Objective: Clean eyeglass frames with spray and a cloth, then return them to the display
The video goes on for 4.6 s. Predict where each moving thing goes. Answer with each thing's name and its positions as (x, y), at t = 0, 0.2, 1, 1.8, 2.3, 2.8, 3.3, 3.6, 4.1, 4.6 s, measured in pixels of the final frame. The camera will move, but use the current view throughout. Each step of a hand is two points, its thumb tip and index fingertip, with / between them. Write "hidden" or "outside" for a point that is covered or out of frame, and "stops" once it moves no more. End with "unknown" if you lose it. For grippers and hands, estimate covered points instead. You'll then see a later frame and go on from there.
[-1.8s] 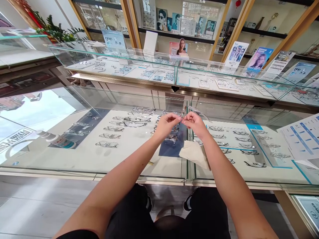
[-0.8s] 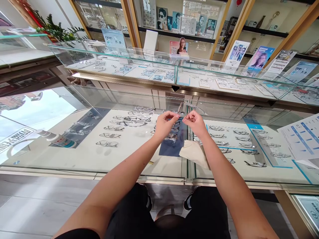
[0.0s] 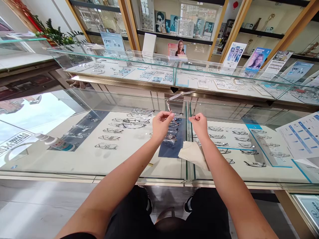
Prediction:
thin-framed clear eyeglasses: (180, 105) (181, 104) (181, 114) (186, 113) (187, 114) (186, 113) (194, 110) (199, 108) (193, 110) (191, 110)
small white spray bottle: (56, 143) (56, 143) (56, 143) (56, 143) (58, 146) (99, 133) (149, 116) (161, 113) (161, 116) (159, 116)
left hand: (175, 114)/(171, 116) (174, 114)/(171, 115) (180, 119)/(177, 120) (84, 139)/(61, 137) (70, 140)/(63, 138) unknown
right hand: (190, 118)/(198, 119) (192, 116)/(198, 117) (176, 123)/(175, 120) (184, 120)/(182, 118) (186, 121)/(184, 118) (186, 120)/(184, 118) (192, 116)/(190, 115) (196, 114)/(194, 114) (193, 113)/(191, 115) (191, 114)/(189, 117)

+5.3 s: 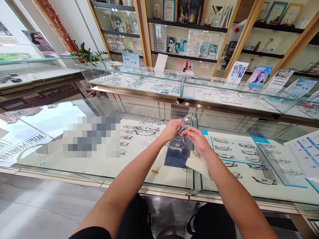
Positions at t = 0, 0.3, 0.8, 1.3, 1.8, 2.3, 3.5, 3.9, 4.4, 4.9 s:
thin-framed clear eyeglasses: (186, 128) (186, 128) (195, 123) (197, 123) (199, 122) (199, 122) (210, 118) stops
small white spray bottle: (178, 126) (179, 127) (159, 117) (141, 108) (118, 117) (117, 120) (120, 121) stops
beige cleaning cloth: (198, 163) (198, 163) (198, 163) (198, 163) (198, 163) (198, 163) (206, 166) (205, 165) (191, 149) (184, 132)
left hand: (182, 119)/(179, 129) (184, 120)/(180, 130) (190, 126)/(184, 134) (147, 106)/(143, 106) (124, 120)/(118, 114) (125, 123)/(117, 118) (203, 173)/(200, 167) (199, 161)/(205, 163) (200, 144)/(195, 149) (183, 121)/(185, 123)
right hand: (186, 131)/(186, 135) (186, 131)/(186, 135) (196, 125)/(195, 127) (199, 123)/(197, 125) (201, 123)/(200, 125) (201, 123)/(201, 125) (210, 117)/(210, 120) stops

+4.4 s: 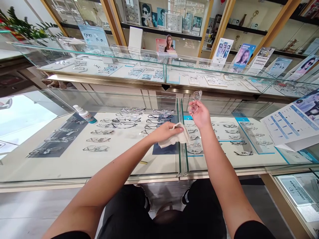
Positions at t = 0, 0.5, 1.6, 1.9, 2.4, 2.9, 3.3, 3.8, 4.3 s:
thin-framed clear eyeglasses: (194, 103) (193, 103) (187, 106) (185, 106) (176, 113) (173, 115) (168, 119) stops
beige cleaning cloth: (176, 136) (168, 120) (165, 112) (164, 115) (164, 111) (163, 110) (161, 109) (162, 108) (164, 106)
left hand: (183, 131)/(179, 136) (165, 108)/(167, 111) (168, 116)/(170, 108) (167, 113)/(163, 103) (160, 112)/(162, 100) (165, 110)/(161, 101) (165, 109)/(152, 110) (162, 107)/(159, 111) (168, 109)/(161, 110)
right hand: (196, 101)/(196, 103) (195, 102)/(194, 104) (189, 105)/(189, 108) (187, 106)/(187, 109) (176, 114)/(176, 117) (174, 116)/(173, 119) (168, 117)/(166, 120) stops

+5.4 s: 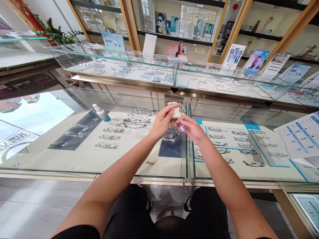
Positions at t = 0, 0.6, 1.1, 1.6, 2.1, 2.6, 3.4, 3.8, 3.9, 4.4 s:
left hand: (175, 110)/(180, 107) (180, 114)/(178, 114) (179, 116)/(178, 112) (182, 116)/(180, 118) (182, 117)/(180, 117) (174, 108)/(179, 117) (180, 115)/(179, 114) stops

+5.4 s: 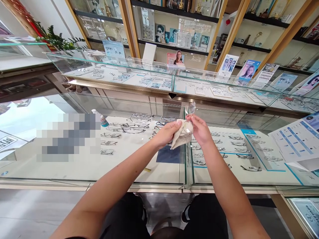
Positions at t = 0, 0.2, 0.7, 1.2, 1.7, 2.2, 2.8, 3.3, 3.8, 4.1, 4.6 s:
thin-framed clear eyeglasses: (189, 114) (186, 116) (184, 117) (184, 117) (184, 117) (185, 117) (186, 117) (185, 117) (192, 118) (200, 113) (198, 111)
beige cleaning cloth: (181, 131) (182, 134) (180, 134) (180, 134) (179, 133) (178, 132) (178, 134) (177, 132) (181, 134) (183, 140) (187, 141)
right hand: (192, 117)/(188, 120) (188, 118)/(184, 121) (183, 121)/(178, 121) (185, 120)/(180, 121) (184, 121)/(178, 121) (183, 121)/(178, 121) (183, 123)/(184, 125) (184, 121)/(184, 123) (195, 116)/(194, 117) (202, 113)/(201, 114) (194, 115)/(195, 117)

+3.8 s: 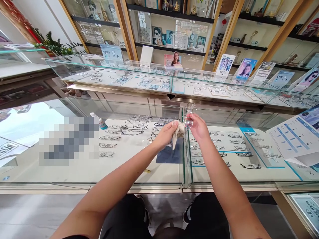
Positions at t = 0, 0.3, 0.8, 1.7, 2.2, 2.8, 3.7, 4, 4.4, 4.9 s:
thin-framed clear eyeglasses: (189, 118) (196, 113) (194, 111) (201, 109) (193, 109) (183, 122) (180, 121) (177, 116) stops
beige cleaning cloth: (177, 133) (180, 139) (183, 140) (189, 142) (187, 164) stops
right hand: (191, 115)/(191, 116) (198, 113)/(198, 113) (191, 115)/(191, 117) (197, 113)/(196, 116) (199, 113)/(197, 114) (186, 124)/(186, 127) (188, 120)/(185, 123) (194, 121)/(191, 114) (188, 117)/(185, 116) (190, 116)/(187, 114)

